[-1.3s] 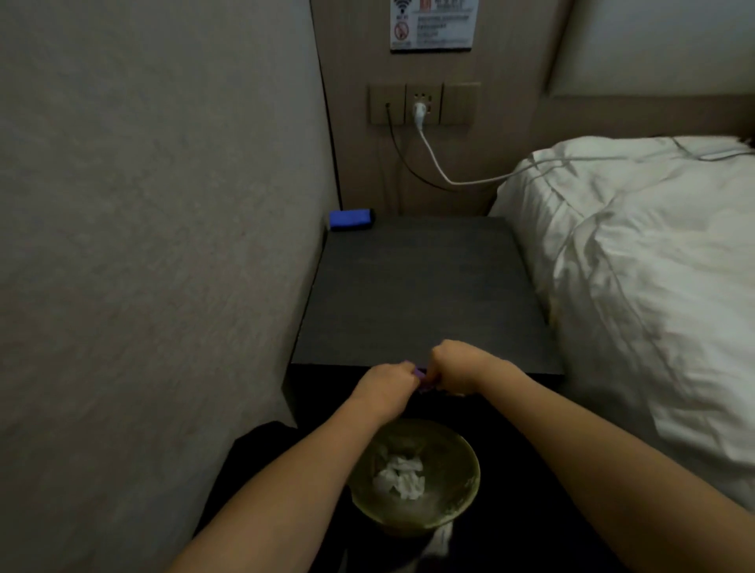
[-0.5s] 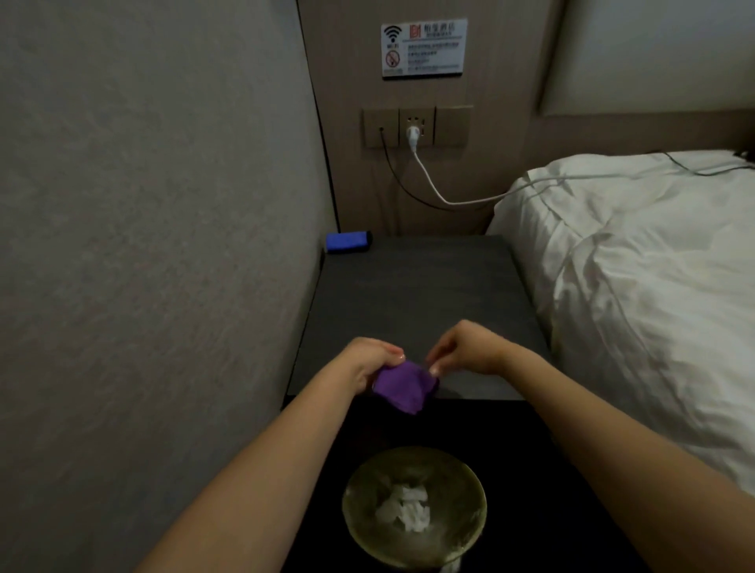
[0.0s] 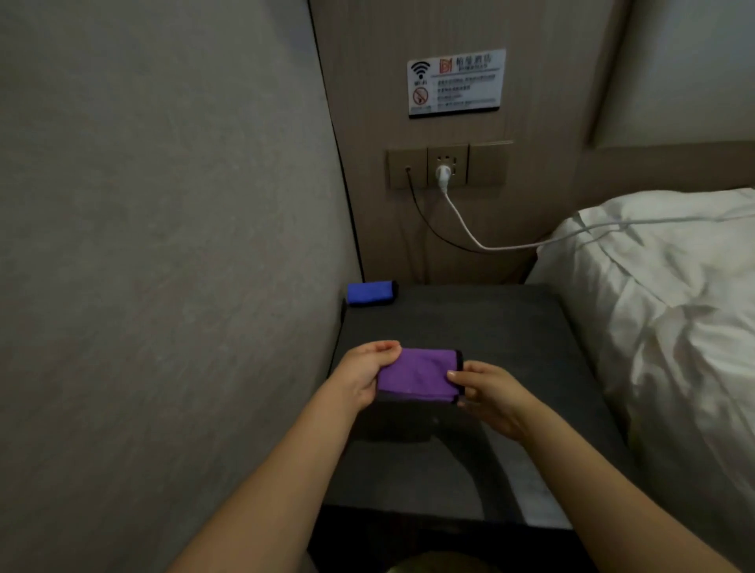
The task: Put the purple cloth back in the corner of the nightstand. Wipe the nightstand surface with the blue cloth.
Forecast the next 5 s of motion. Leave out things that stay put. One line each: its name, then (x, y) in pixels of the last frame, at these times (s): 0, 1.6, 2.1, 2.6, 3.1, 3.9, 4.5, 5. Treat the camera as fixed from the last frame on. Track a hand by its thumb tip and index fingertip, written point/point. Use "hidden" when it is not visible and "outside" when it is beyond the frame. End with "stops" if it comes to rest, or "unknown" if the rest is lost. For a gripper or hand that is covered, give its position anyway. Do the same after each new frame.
purple cloth: (420, 375) (372, 291) stops
blue cloth: (372, 292) (398, 311) (434, 292) (421, 290) (487, 289) (530, 300) (423, 310) (362, 315)
left hand: (402, 354)/(401, 346) (432, 327)/(428, 312) (441, 309)/(434, 284) (429, 313)/(418, 284) (494, 313)/(485, 285) (533, 327)/(523, 297) (426, 337)/(419, 307) (364, 337)/(358, 313)
right hand: (445, 377)/(441, 374) (397, 280)/(404, 283) (448, 304)/(440, 288) (431, 303)/(422, 285) (500, 306)/(488, 284) (537, 314)/(529, 296) (424, 327)/(421, 308) (365, 332)/(362, 312)

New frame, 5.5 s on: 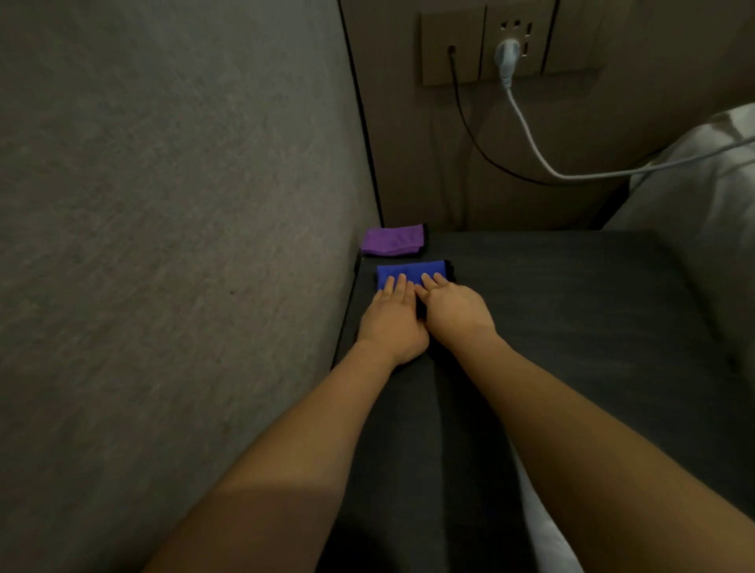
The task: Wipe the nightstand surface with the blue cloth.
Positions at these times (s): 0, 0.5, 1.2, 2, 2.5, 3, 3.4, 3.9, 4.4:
blue cloth: (414, 280) (556, 283) (665, 299) (472, 306) (379, 310) (383, 330) (461, 332) (632, 337) (688, 364)
left hand: (421, 319)/(407, 275) (564, 326)/(546, 277) (668, 351)/(650, 292) (474, 356)/(467, 301) (380, 358)/(372, 308) (390, 375)/(377, 324) (469, 382)/(455, 326) (639, 389)/(619, 329) (687, 422)/(675, 355)
right hand: (422, 305)/(411, 274) (568, 314)/(551, 275) (675, 325)/(658, 291) (476, 323)/(470, 302) (380, 331)/(378, 310) (393, 358)/(382, 324) (473, 361)/(455, 325) (644, 372)/(625, 328) (698, 396)/(678, 355)

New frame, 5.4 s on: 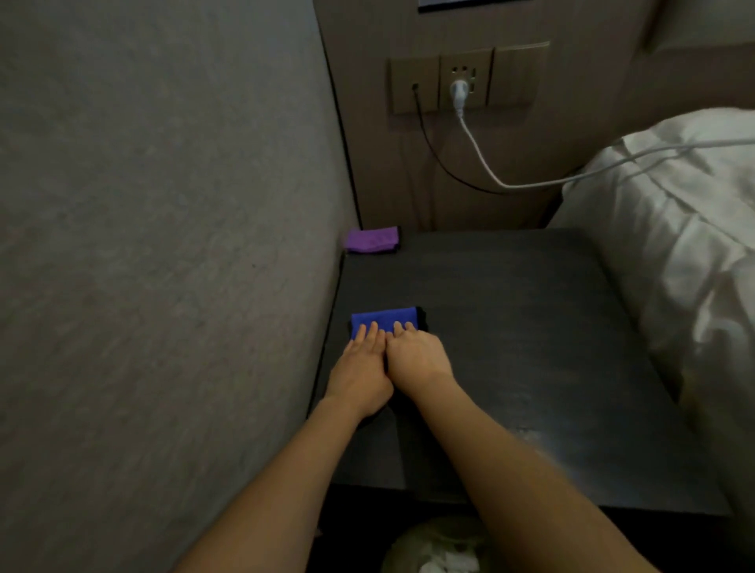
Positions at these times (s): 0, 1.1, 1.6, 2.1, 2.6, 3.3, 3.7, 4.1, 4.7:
blue cloth: (387, 326) (462, 344) (607, 347) (610, 366) (469, 358) (347, 365) (357, 379) (473, 379) (613, 381)
left hand: (387, 365)/(380, 320) (470, 385)/(455, 337) (612, 395)/(595, 340) (607, 415)/(597, 358) (466, 402)/(461, 350) (346, 406)/(340, 360) (362, 421)/(352, 372) (479, 424)/(466, 371) (621, 429)/(604, 374)
right hand: (388, 344)/(386, 325) (469, 368)/(456, 341) (614, 376)/(598, 344) (616, 395)/(602, 359) (470, 385)/(465, 355) (349, 392)/(347, 366) (364, 407)/(357, 376) (477, 411)/(465, 376) (621, 419)/(603, 376)

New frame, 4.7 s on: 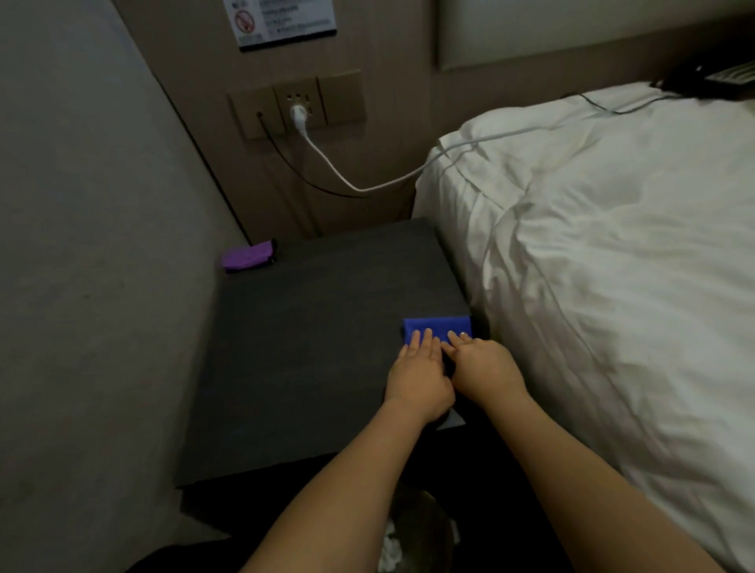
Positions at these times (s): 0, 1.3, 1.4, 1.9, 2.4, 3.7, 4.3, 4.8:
blue cloth: (439, 334) (284, 378) (264, 381) (204, 409) (233, 425) (462, 396) (387, 406) (241, 435)
left hand: (444, 370)/(434, 330) (285, 422)/(280, 372) (266, 422)/(258, 375) (217, 448)/(203, 405) (243, 468)/(231, 419) (466, 461)/(457, 392) (390, 474)/(381, 401) (256, 494)/(239, 428)
right hand: (446, 362)/(435, 332) (287, 404)/(283, 382) (266, 407)/(262, 383) (207, 433)/(204, 409) (241, 455)/(238, 432) (464, 426)/(457, 398) (385, 443)/(380, 409) (242, 471)/(245, 443)

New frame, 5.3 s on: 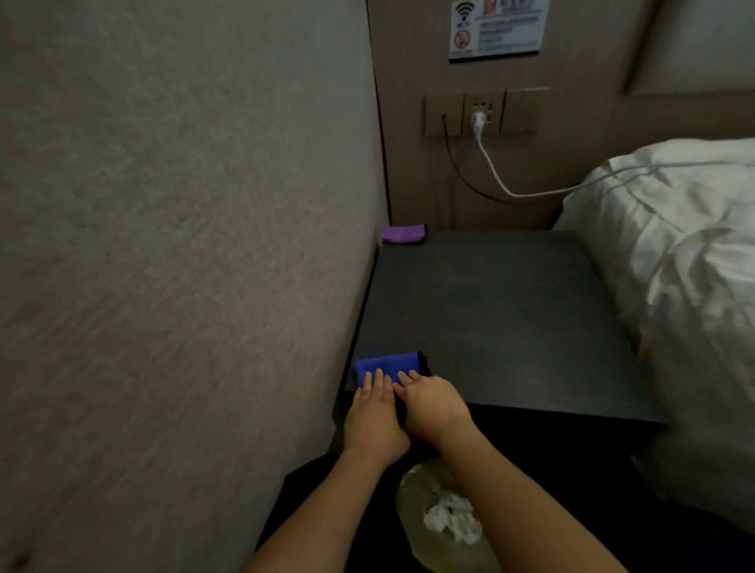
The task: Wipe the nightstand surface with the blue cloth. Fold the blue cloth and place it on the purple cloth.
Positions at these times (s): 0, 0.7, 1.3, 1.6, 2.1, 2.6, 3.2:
blue cloth: (390, 372) (582, 384) (607, 378) (585, 363) (482, 296) (414, 257) (401, 252)
left hand: (402, 418)/(384, 365) (580, 447)/(573, 380) (575, 347)/(554, 332) (568, 340)/(563, 341) (455, 273)/(454, 269) (393, 251)/(389, 252) (381, 246)/(382, 253)
right hand: (401, 401)/(389, 372) (593, 419)/(572, 381) (635, 405)/(633, 396) (602, 352)/(610, 337) (502, 293)/(493, 290) (432, 254)/(429, 248) (418, 248)/(428, 248)

